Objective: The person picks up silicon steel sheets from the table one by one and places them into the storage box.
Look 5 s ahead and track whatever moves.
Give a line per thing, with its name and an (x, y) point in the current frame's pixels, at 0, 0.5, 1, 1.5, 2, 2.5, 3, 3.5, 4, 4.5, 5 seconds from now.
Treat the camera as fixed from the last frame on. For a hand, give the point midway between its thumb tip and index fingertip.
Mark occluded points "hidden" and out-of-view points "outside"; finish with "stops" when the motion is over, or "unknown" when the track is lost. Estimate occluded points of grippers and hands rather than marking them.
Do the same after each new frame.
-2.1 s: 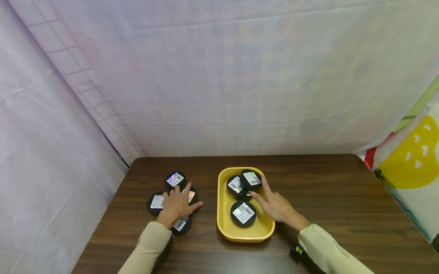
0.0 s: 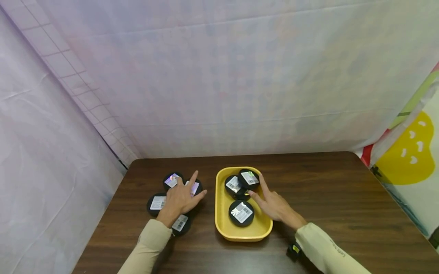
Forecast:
black round disc with white label: (193, 188) (198, 186) (206, 184) (214, 182) (220, 179) (226, 179) (228, 179) (231, 179) stops
left hand: (209, 179) (214, 177) (222, 175) (229, 173) (234, 171) (240, 171) (244, 172) (245, 172) (244, 174) stops

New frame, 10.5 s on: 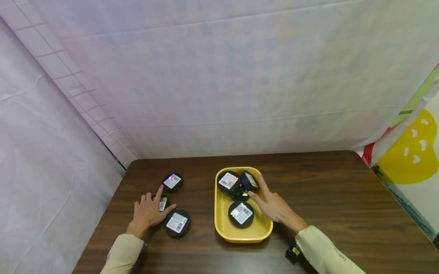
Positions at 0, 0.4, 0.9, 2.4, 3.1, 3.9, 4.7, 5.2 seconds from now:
black round disc with white label: (160, 204) (160, 204) (160, 204) (159, 203) (156, 201) (165, 195) (177, 191) (188, 191)
left hand: (176, 193) (176, 194) (177, 194) (176, 193) (172, 190) (180, 185) (194, 181) (203, 181)

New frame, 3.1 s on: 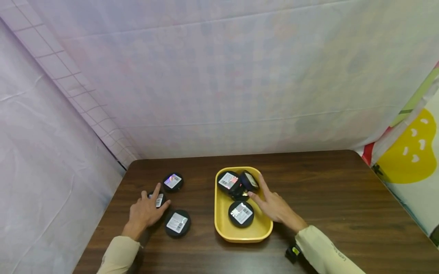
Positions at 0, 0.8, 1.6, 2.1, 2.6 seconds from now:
black round disc with white label: (156, 201) (165, 195) (177, 191) (188, 191) (196, 190)
left hand: (172, 190) (180, 185) (194, 181) (203, 181) (212, 181)

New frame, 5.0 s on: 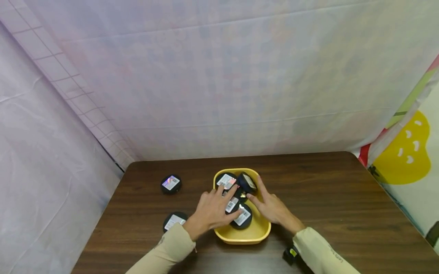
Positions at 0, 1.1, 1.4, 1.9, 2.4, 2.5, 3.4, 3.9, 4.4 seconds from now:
left hand: (246, 196) (246, 198) (245, 200) (246, 201) (245, 202) (245, 202) (232, 190) (219, 185) (210, 183)

